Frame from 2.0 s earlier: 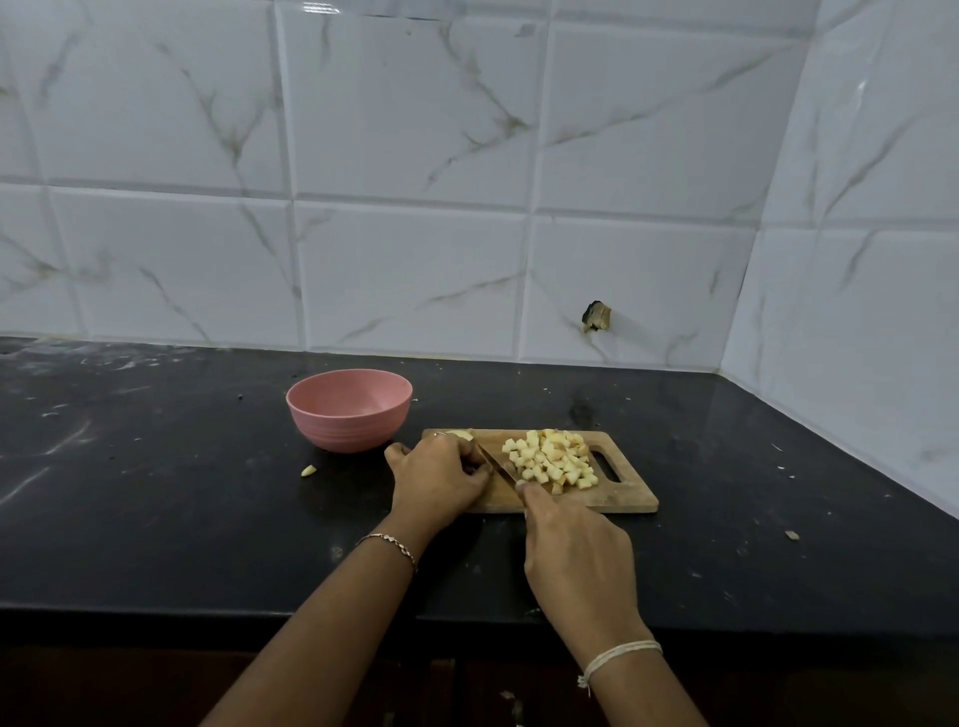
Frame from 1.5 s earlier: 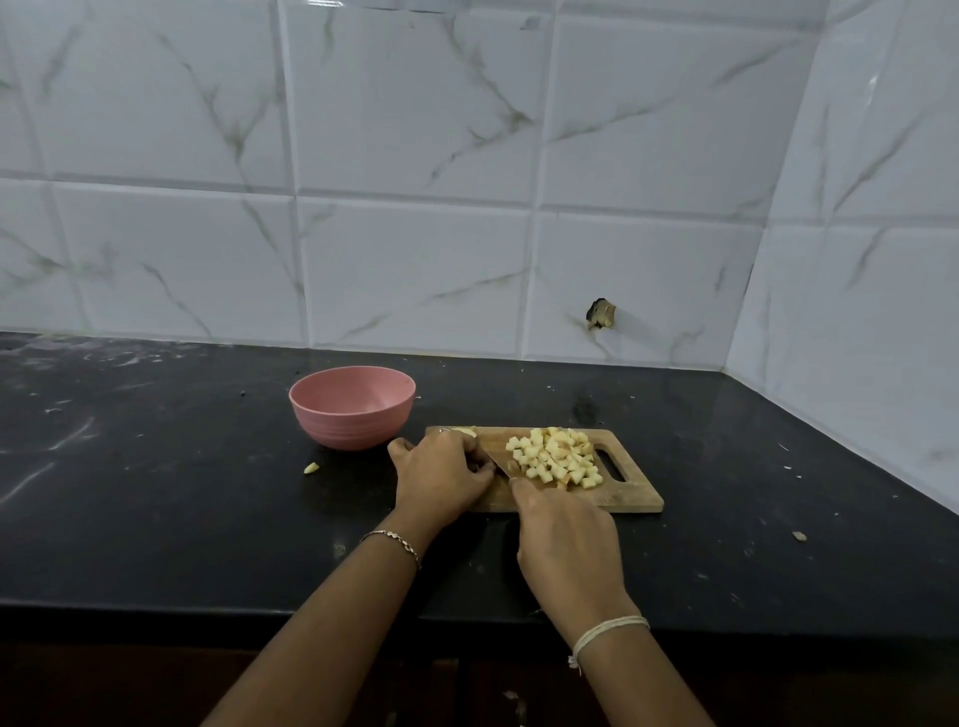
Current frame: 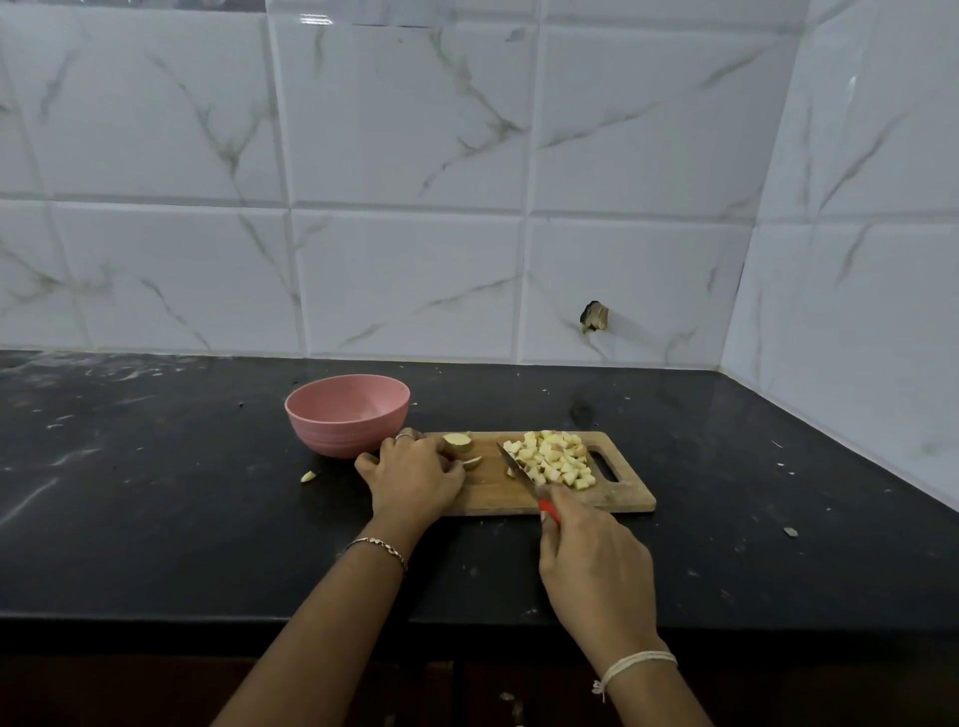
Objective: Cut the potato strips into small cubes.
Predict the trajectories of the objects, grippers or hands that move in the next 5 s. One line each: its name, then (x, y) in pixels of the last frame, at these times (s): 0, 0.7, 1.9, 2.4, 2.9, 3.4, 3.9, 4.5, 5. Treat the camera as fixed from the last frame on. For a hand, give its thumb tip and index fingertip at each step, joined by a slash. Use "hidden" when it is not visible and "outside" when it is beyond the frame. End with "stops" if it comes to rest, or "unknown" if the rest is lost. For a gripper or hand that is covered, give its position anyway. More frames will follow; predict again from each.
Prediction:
red-handled knife: (533, 489) (534, 491) (516, 480) (498, 478) (517, 473) (522, 476) (510, 486) (499, 477) (493, 478)
thin potato strip: (472, 462) (489, 473) (492, 473) (493, 473) hidden hidden hidden hidden hidden
left hand: (455, 455)/(451, 446) (484, 463)/(487, 462) (492, 457)/(482, 465) (489, 461)/(486, 466) (466, 445)/(471, 449) (447, 455)/(446, 455) (480, 458)/(476, 461) (481, 456)/(472, 469) (475, 459)/(471, 469)
right hand: (539, 494)/(535, 460) (545, 496)/(539, 464) (533, 499)/(520, 466) (516, 497)/(500, 471) (535, 502)/(524, 457) (533, 499)/(527, 462) (521, 501)/(517, 455) (516, 498)/(504, 466) (505, 507)/(497, 457)

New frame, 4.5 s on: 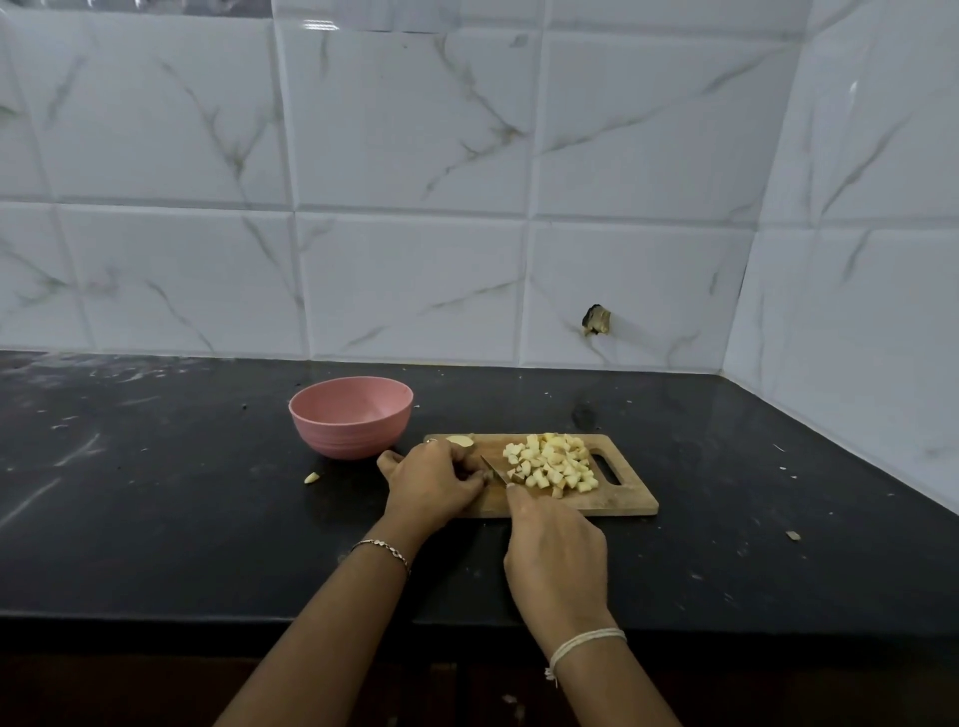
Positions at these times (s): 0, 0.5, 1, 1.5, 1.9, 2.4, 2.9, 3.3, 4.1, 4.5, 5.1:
red-handled knife: (502, 480) (496, 481) (494, 479) (497, 480) (495, 485) (521, 464) (512, 461) (516, 465) (511, 487) stops
potato chunk: (460, 442) (460, 442) (460, 442) (460, 442) (461, 444) (465, 442) (474, 449) (480, 460) (481, 473) stops
left hand: (483, 459)/(475, 471) (478, 462)/(473, 471) (480, 461)/(476, 470) (443, 446)/(453, 445) (448, 456)/(449, 434) (467, 457)/(460, 417) (472, 458)/(469, 429) (487, 461)/(476, 439) (493, 474)/(471, 460) stops
right hand: (519, 501)/(507, 468) (508, 509)/(500, 459) (511, 502)/(499, 470) (511, 505)/(507, 455) (511, 511)/(505, 464) (533, 491)/(534, 441) (519, 483)/(520, 435) (524, 483)/(521, 440) (516, 508)/(515, 468) (512, 507)/(504, 483) (515, 525)/(504, 497)

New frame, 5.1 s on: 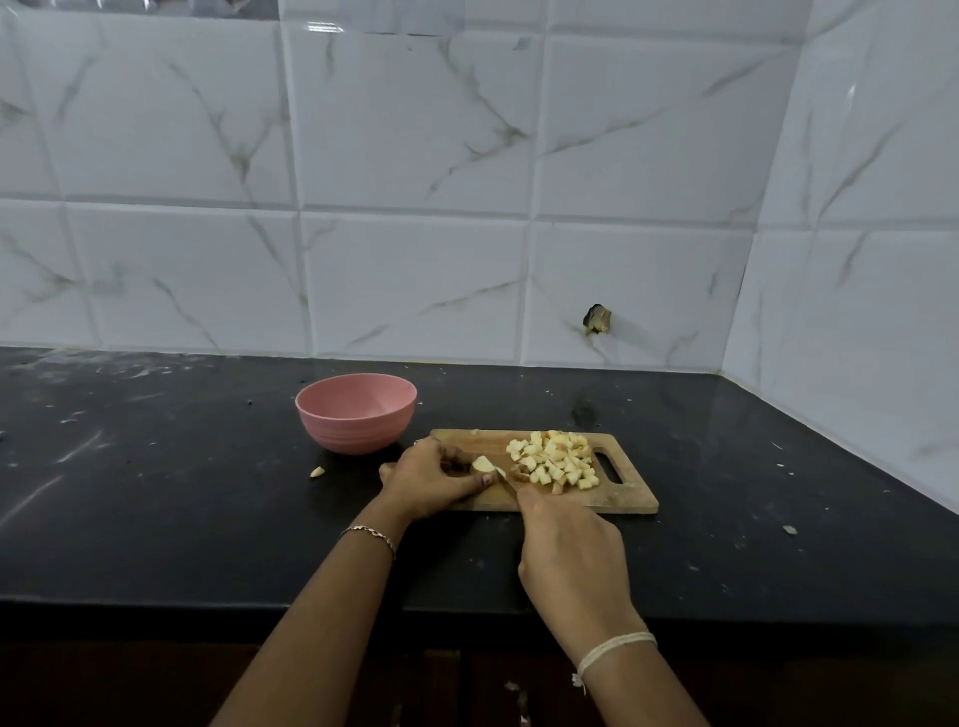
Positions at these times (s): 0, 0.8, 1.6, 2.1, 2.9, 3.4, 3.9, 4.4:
red-handled knife: (509, 484) (499, 480) (518, 496) (494, 479) (477, 468) (509, 496) (538, 458) (539, 448)
left hand: (493, 472)/(474, 460) (487, 478)/(479, 470) (484, 472)/(474, 460) (487, 481)/(479, 471) (484, 477)/(484, 470) (486, 477)/(471, 472) (495, 477)/(499, 446) (480, 448)/(481, 443)
right hand: (517, 517)/(507, 490) (508, 492)/(494, 469) (528, 511)/(514, 480) (499, 509)/(491, 466) (491, 497)/(480, 468) (525, 502)/(505, 476) (545, 473)/(541, 446) (543, 468)/(539, 434)

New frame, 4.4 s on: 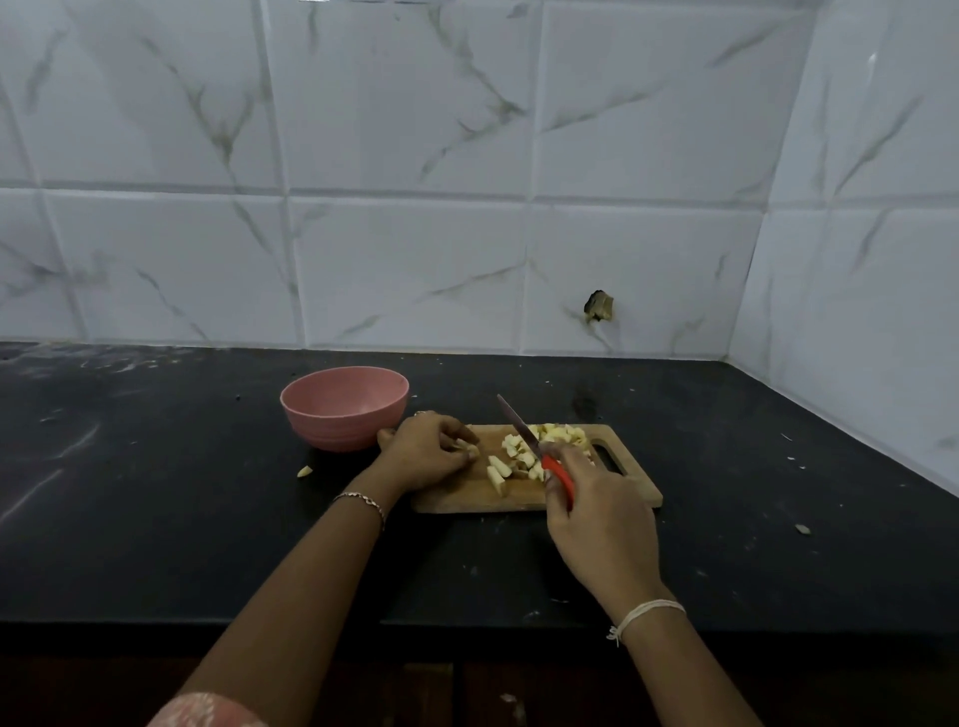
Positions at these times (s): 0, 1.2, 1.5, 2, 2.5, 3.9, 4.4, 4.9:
red-handled knife: (536, 447) (544, 441) (541, 447) (526, 485) (512, 481) (502, 471) stops
left hand: (475, 445)/(476, 439) (491, 459)/(492, 451) (503, 463)/(495, 455) (486, 452)/(477, 454) stops
right hand: (541, 468)/(537, 431) (551, 462)/(549, 433) (544, 466)/(542, 434) (533, 496)/(522, 456) (527, 505)/(511, 474) (525, 499)/(511, 467) (526, 502)/(513, 450) (523, 493)/(503, 468)

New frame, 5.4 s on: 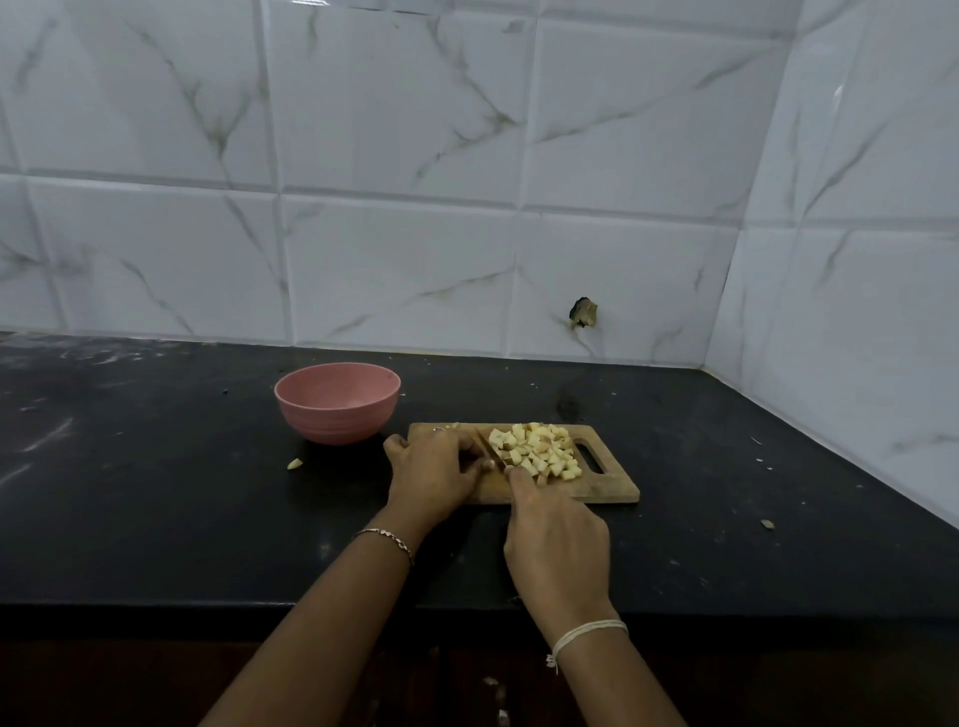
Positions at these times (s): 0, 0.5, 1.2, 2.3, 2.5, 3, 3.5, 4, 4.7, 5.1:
thin potato strip: hidden (437, 446) (471, 459) (479, 460) (475, 460) (474, 462) (472, 461) (469, 461) (473, 466) (478, 463)
left hand: (487, 450)/(483, 453) (438, 445)/(435, 428) (475, 451)/(463, 448) (478, 448)/(465, 451) (475, 449)/(463, 449) (476, 452)/(464, 451) (466, 449)/(458, 451) (468, 450)/(460, 458) (476, 460)/(467, 465) (476, 453)/(466, 460)
right hand: (513, 489)/(508, 447) (515, 487)/(503, 462) (511, 489)/(504, 445) (517, 490)/(508, 456) (504, 492)/(497, 449) (505, 494)/(493, 463) (499, 493)/(492, 444) (500, 492)/(487, 460) (500, 493)/(495, 449) (501, 495)/(492, 468)

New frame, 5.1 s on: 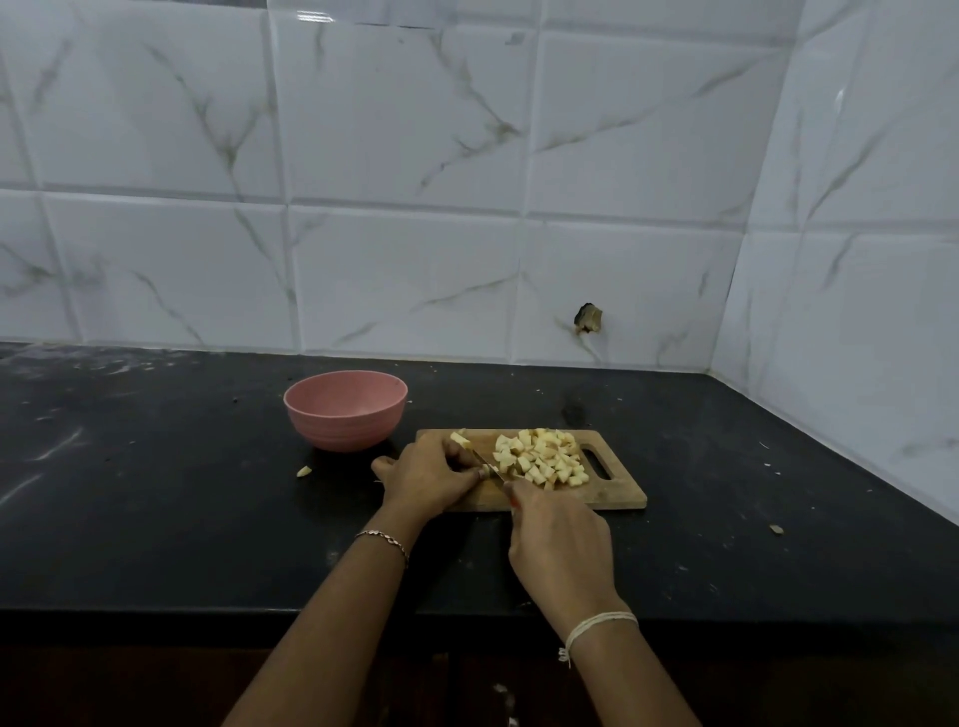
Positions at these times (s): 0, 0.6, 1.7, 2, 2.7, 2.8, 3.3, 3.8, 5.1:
red-handled knife: (501, 480) (491, 483) (509, 482) (506, 484) (505, 474) (502, 472) (492, 475) (499, 473) (528, 458)
thin potato strip: hidden (438, 441) (476, 469) (476, 469) (480, 468) (480, 467) (481, 467) (483, 467) hidden
left hand: (483, 459)/(473, 466) (432, 440)/(444, 429) (478, 458)/(468, 458) (477, 456)/(465, 456) (480, 455)/(465, 460) (480, 457)/(469, 461) (477, 459)/(469, 467) (480, 453)/(473, 464) (479, 449)/(490, 433)
right hand: (509, 501)/(499, 474) (503, 507)/(494, 472) (525, 492)/(518, 460) (519, 497)/(513, 461) (518, 500)/(508, 473) (517, 502)/(507, 465) (508, 498)/(494, 469) (515, 496)/(505, 462) (544, 500)/(546, 467)

